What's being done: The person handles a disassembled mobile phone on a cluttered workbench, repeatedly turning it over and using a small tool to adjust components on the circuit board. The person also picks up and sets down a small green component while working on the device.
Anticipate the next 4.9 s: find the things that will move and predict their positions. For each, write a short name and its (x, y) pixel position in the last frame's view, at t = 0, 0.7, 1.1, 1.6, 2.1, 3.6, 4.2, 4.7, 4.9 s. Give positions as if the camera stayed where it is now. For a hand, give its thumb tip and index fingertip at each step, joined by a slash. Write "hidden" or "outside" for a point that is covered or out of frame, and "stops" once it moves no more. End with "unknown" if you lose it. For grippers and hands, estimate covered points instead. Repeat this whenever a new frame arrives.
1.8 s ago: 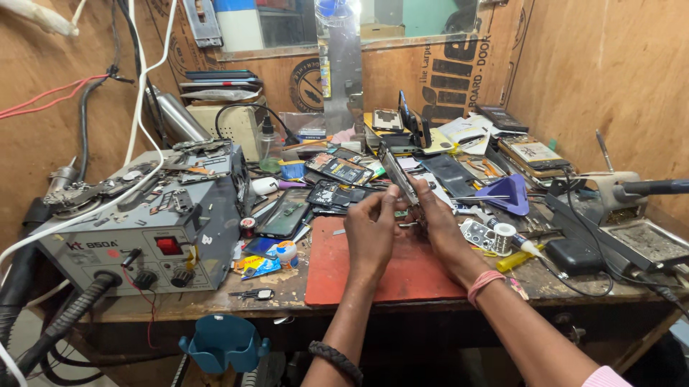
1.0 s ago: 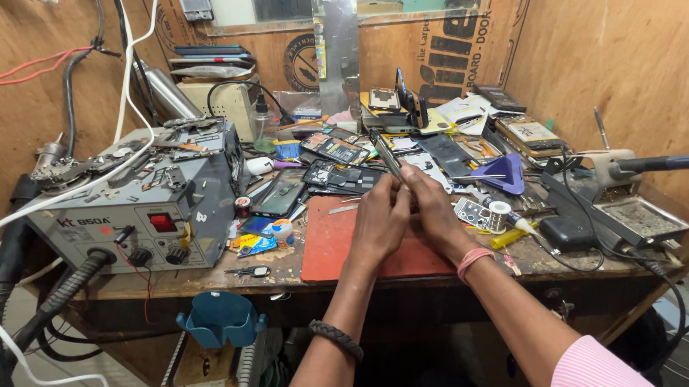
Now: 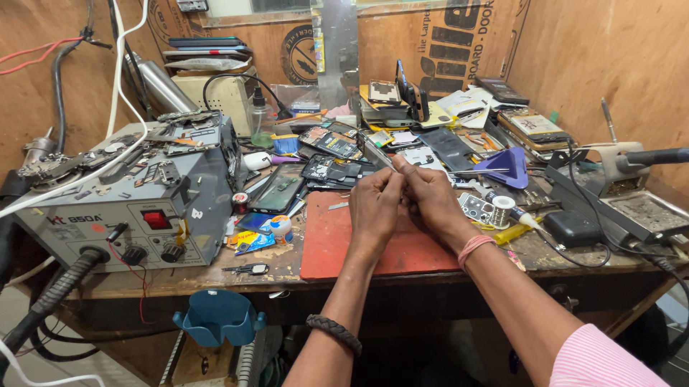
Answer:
opened phone with exposed white battery: (384, 161) (398, 158) (393, 153) (388, 158) (383, 160) (376, 168) (371, 182) (374, 185) (375, 189)
left hand: (400, 170)/(401, 189) (389, 164)/(392, 188) (389, 163)/(392, 166) (395, 173)/(396, 177) (379, 164)/(381, 166) (363, 161)/(370, 170) (356, 169)/(364, 185) stops
right hand: (402, 160)/(400, 192) (419, 152)/(399, 185) (422, 148)/(393, 182) (412, 153)/(392, 168) (405, 158)/(389, 184) (389, 177)/(383, 161) (368, 171)/(369, 181) (360, 163)/(395, 210) (359, 163)/(388, 206)

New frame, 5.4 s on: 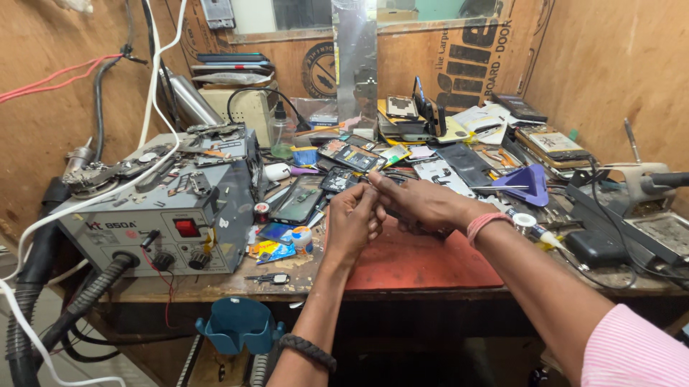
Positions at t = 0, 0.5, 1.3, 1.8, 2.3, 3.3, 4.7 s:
left hand: (376, 186)/(385, 201) (374, 185)/(381, 206) (373, 184)/(380, 204) (381, 190)/(382, 192) (374, 189)/(371, 189) (379, 192)/(374, 192) (387, 192)/(379, 189)
right hand: (372, 175)/(406, 221) (375, 171)/(396, 211) (368, 169)/(392, 208) (405, 153)/(379, 193) (411, 193)/(403, 190) (413, 179)/(405, 191) (411, 186)/(416, 176)

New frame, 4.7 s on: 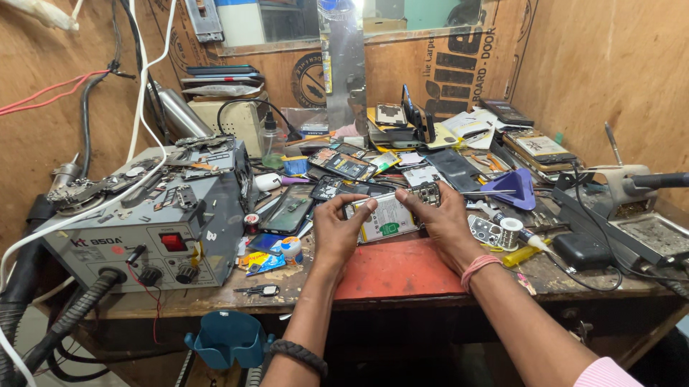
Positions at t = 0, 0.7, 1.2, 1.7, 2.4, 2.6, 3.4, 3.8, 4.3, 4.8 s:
opened phone with exposed white battery: (390, 213) (372, 198) (389, 199) (385, 201) (395, 205) (390, 207) stops
left hand: (377, 202)/(369, 199) (360, 202)/(343, 197) (380, 210)/(381, 207) (367, 196)/(369, 197) (371, 211)/(362, 193) (368, 211)/(359, 194) stops
right hand: (400, 195)/(405, 185) (393, 207)/(396, 197) (407, 194)/(400, 182) (400, 197)/(395, 182) (430, 195)/(425, 175) (410, 208)/(415, 181) (409, 211)/(414, 183) stops

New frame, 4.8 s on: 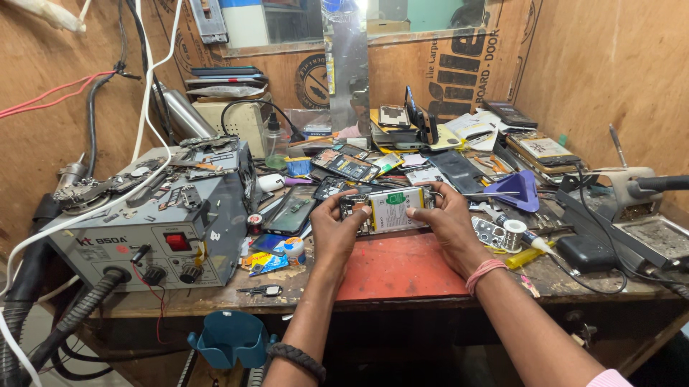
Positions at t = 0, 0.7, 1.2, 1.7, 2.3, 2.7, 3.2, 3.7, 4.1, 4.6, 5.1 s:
left hand: (367, 211)/(357, 191) (369, 209)/(355, 189) (365, 209)/(358, 196) (365, 209)/(358, 195) (366, 208)/(357, 197) (362, 212)/(357, 193) (366, 209)/(358, 193) (357, 205)/(360, 193) (361, 202)/(360, 193) (342, 207)/(355, 193) (347, 204)/(357, 186)
right hand: (409, 213)/(415, 188) (408, 210)/(415, 185) (408, 212)/(413, 188) (407, 212)/(413, 188) (408, 214)/(412, 188) (407, 212)/(413, 187) (406, 212)/(412, 187) (409, 212)/(415, 188) (408, 212)/(415, 188) (417, 207)/(427, 181) (409, 203)/(420, 187)

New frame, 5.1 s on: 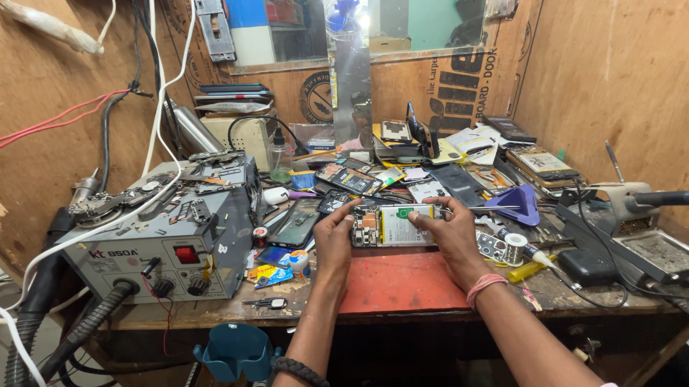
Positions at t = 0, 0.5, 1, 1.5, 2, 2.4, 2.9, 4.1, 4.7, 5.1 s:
opened phone with exposed white battery: (396, 226) (395, 228) (395, 227) (398, 226) (396, 240) (391, 248) (388, 252) (394, 253) stops
left hand: (351, 218)/(361, 201) (351, 219)/(361, 201) (368, 220)/(359, 201) (354, 220)/(359, 202) (361, 221)/(365, 207) (362, 221)/(359, 212) (370, 223)/(361, 216) (338, 213)/(352, 208) (366, 232)/(360, 229) (371, 230)/(364, 231)
right hand: (412, 217)/(423, 202) (409, 219)/(420, 206) (410, 218)/(423, 202) (413, 217)/(427, 198) (407, 222)/(418, 217) (399, 233)/(411, 230) (395, 238)/(407, 232) (427, 232)/(422, 226) (434, 223)/(434, 220) (439, 216)/(434, 209)

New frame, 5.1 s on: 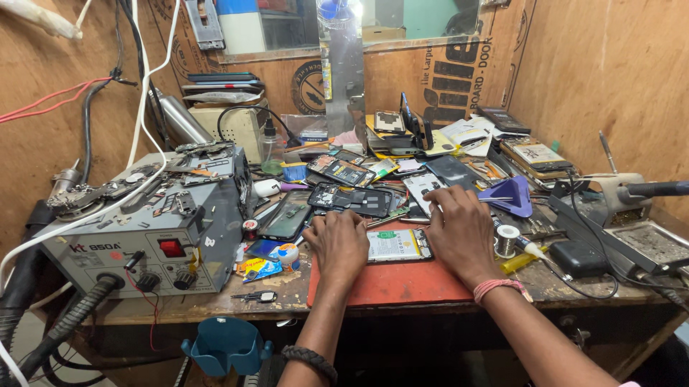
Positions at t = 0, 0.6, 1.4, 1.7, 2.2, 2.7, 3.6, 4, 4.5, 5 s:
thin metal tweezers: (382, 220) (392, 212) (392, 217) (396, 216) (401, 216) (399, 208) (374, 217) stops
left hand: (364, 222)/(357, 223) (384, 217)/(376, 216) (379, 228)/(374, 218) (374, 224)/(366, 211) (378, 249)/(348, 228) (371, 263)/(359, 214) (361, 243)/(353, 205) stops
right hand: (432, 207)/(428, 200) (402, 222)/(396, 196) (402, 218)/(416, 217) (405, 218)/(418, 212) (406, 221)/(414, 218) (401, 214)/(406, 205) (386, 232)/(379, 218) (381, 225)/(377, 213) stops

